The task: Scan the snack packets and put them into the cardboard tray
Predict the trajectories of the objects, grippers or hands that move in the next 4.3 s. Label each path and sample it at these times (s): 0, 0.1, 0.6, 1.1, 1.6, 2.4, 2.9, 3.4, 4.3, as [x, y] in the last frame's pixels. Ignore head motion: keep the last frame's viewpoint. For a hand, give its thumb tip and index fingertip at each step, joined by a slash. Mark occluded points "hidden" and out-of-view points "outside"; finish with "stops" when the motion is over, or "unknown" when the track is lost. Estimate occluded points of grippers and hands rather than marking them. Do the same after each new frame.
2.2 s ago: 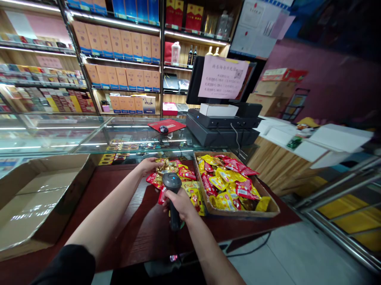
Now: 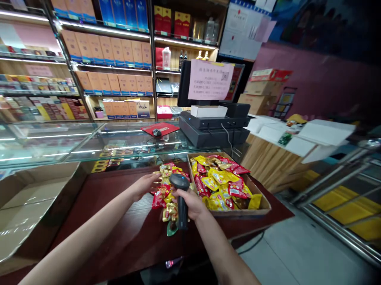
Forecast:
black handheld barcode scanner: [181, 196] [177, 199] [167, 201] [166, 196] [166, 195] [158, 197] [173, 186] [229, 169] [169, 181]
red snack packet: [160, 197] [160, 197] [153, 201] [151, 193] [151, 169] [153, 166] [160, 168] [210, 157] [216, 168]
left hand: [162, 173]/[164, 175] [157, 179]/[160, 181] [156, 196]/[158, 193] [153, 194]/[154, 187] [153, 171]/[150, 170] [156, 168]/[153, 166] [161, 170]/[160, 170] [199, 144]/[205, 157] [144, 160]/[152, 168]
right hand: [174, 193]/[174, 189] [170, 197]/[171, 194] [161, 198]/[161, 195] [160, 192]/[158, 187] [157, 193]/[157, 191] [149, 195]/[150, 197] [167, 182]/[167, 181] [222, 164]/[223, 162] [163, 177]/[164, 175]

